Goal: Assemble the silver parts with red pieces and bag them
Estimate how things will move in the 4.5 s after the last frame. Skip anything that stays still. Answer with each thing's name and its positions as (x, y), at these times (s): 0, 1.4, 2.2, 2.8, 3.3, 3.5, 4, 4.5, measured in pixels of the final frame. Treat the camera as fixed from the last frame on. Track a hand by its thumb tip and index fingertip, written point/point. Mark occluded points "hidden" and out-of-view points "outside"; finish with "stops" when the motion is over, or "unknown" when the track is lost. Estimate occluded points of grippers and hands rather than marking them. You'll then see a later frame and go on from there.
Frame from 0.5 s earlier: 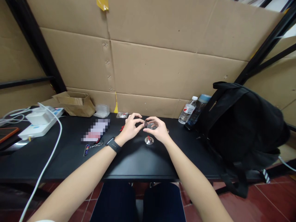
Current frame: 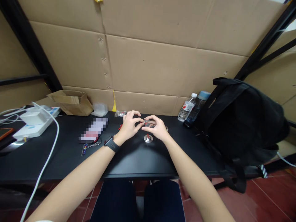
silver disc with red stem: (148, 138) (148, 138) (148, 129) (145, 121) (145, 123) (145, 122) (151, 118) (153, 120)
silver disc: (145, 123) (139, 134) (144, 128) (144, 121) (144, 123) (144, 122) (151, 118) (153, 120)
small red piece: (143, 123) (139, 131) (142, 126) (142, 121) (142, 122) (143, 122) (148, 118) hidden
left hand: (142, 122)/(143, 123) (139, 131)/(139, 133) (142, 124)/(142, 126) (142, 119)/(142, 121) (144, 122)/(143, 123) (143, 121)/(143, 123) (144, 127)/(144, 123) (143, 132)/(145, 121)
right hand: (143, 128)/(146, 121) (150, 137)/(148, 138) (151, 127)/(150, 128) (146, 122)/(147, 122) (146, 122)/(145, 116) (146, 122)/(144, 117) (150, 122)/(150, 114) (151, 121)/(151, 117)

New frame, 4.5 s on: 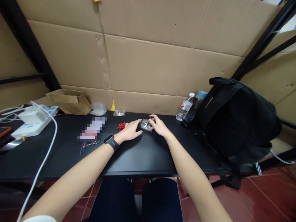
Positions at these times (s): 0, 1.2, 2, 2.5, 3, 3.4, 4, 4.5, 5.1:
silver disc with red stem: (151, 119) (152, 129) (150, 127) (147, 126) (145, 125) (146, 126) (145, 127) (147, 128) (145, 124)
silver disc: (151, 119) (152, 129) (149, 127) (147, 126) (145, 125) (146, 126) (144, 127) (146, 128) (145, 124)
left hand: (141, 131)/(143, 120) (145, 135)/(148, 134) (144, 139)/(149, 135) (145, 140)/(149, 138) (136, 127)/(143, 126) (140, 127)/(140, 128) (139, 127)/(137, 130) (137, 130)/(144, 129) (140, 124)/(141, 124)
right hand: (149, 120)/(149, 117) (152, 133)/(152, 129) (150, 131)/(148, 126) (146, 127)/(148, 123) (152, 122)/(149, 122) (150, 127)/(150, 128) (150, 127)/(150, 125) (151, 132)/(145, 127) (146, 128)/(145, 122)

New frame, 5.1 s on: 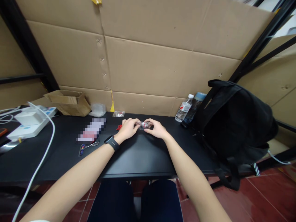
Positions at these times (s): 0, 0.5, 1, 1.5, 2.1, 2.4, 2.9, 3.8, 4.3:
silver disc with red stem: (145, 125) (145, 124) (144, 126) (141, 123) (128, 114) stops
silver disc: (144, 125) (145, 124) (144, 126) (141, 123) (128, 114) hidden hidden hidden hidden
small clear plastic bag: (144, 125) (143, 125) (143, 126) (140, 124) (127, 114) stops
left hand: (139, 126)/(140, 125) (111, 124)/(110, 109) (103, 126)/(103, 112) (108, 121)/(107, 113) (121, 132)/(123, 129) (122, 133)/(124, 133) (141, 135)/(142, 136) (141, 130)/(140, 131) (141, 129)/(140, 130)
right hand: (145, 129)/(144, 123) (147, 128)/(146, 124) (147, 128)/(146, 125) (145, 123)/(143, 123) (132, 119)/(131, 114) (149, 119)/(147, 118) (162, 133)/(162, 126) stops

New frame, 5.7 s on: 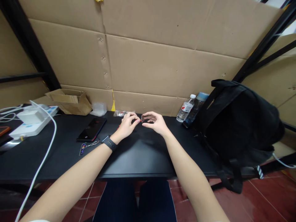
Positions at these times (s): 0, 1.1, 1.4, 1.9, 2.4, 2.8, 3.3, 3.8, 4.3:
silver disc: (142, 119) (141, 121) (140, 126) (145, 125) (149, 125) (146, 130) (150, 129) (145, 130) (149, 131)
small red piece: (140, 121) (139, 121) (141, 126) (147, 126) (148, 128) (148, 129) (150, 128) (147, 129) (150, 128)
left hand: (139, 120)/(139, 121) (140, 120)/(140, 122) (137, 118)/(138, 119) (125, 116)/(128, 115) (129, 122)/(129, 123) (126, 123)/(128, 123) (124, 122)/(125, 123) (126, 120)/(126, 122) (125, 115)/(125, 112)
right hand: (143, 125)/(144, 116) (141, 122)/(142, 123) (143, 126)/(143, 128) (149, 124)/(149, 126) (149, 125)/(150, 127) (149, 127)/(149, 128) stops

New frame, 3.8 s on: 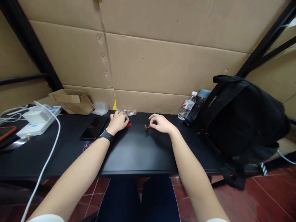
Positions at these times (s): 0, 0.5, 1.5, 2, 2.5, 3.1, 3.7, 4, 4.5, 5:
silver disc: (146, 128) (151, 129) (145, 135) stops
small red piece: (148, 127) (151, 126) (145, 133) (145, 133) (145, 133) (145, 133) (145, 133) (145, 133) (145, 133) hidden
silver disc: hidden hidden (163, 127) (162, 124) (141, 118) (140, 119) (141, 119) (141, 120) (142, 126) (143, 128)
left hand: (128, 118)/(127, 120) (126, 113)/(126, 111) (140, 121)/(138, 123) (140, 121)/(139, 123) (140, 119)/(140, 120) (139, 120)/(139, 120) (140, 119)/(140, 121) (140, 119)/(140, 121) (143, 121)/(143, 122) (143, 125)/(142, 126)
right hand: (151, 124)/(151, 126) (151, 125)/(151, 127) (165, 130)/(162, 124) (164, 130)/(161, 124) (142, 125)/(142, 115) (140, 125)/(142, 116) (140, 126)/(142, 118) (143, 121)/(142, 120) (145, 125)/(144, 125) (145, 125)/(143, 125)

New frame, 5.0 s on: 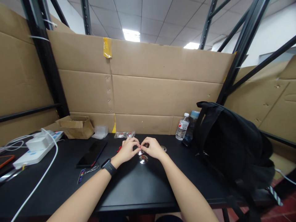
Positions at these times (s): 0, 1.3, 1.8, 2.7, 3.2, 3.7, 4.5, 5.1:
silver disc: (143, 159) (143, 148) (140, 141) (143, 141) (143, 140) (143, 140) (149, 133) (153, 134)
small red piece: hidden (144, 147) (141, 140) hidden hidden hidden hidden hidden
silver disc: (141, 152) (138, 146) (139, 141) (143, 141) (143, 140) (143, 140) (149, 133) (152, 133)
small red piece: (141, 148) (136, 145) (137, 140) (140, 139) (140, 139) (140, 139) (147, 133) (150, 134)
small clear plastic bag: hidden hidden hidden hidden hidden (100, 132) (125, 142) (146, 151)
left hand: (141, 149)/(140, 150) (134, 144)/(135, 145) (137, 139)/(137, 141) (98, 141)/(99, 136) (97, 139)/(96, 136) (105, 138)/(103, 129) (129, 142)/(135, 135) (143, 158)/(147, 156)
right hand: (143, 148)/(141, 148) (146, 146)/(146, 147) (141, 138)/(142, 140) (143, 138)/(142, 135) (143, 139)/(142, 135) (143, 138)/(142, 134) (148, 135)/(149, 129) (150, 136)/(151, 129)

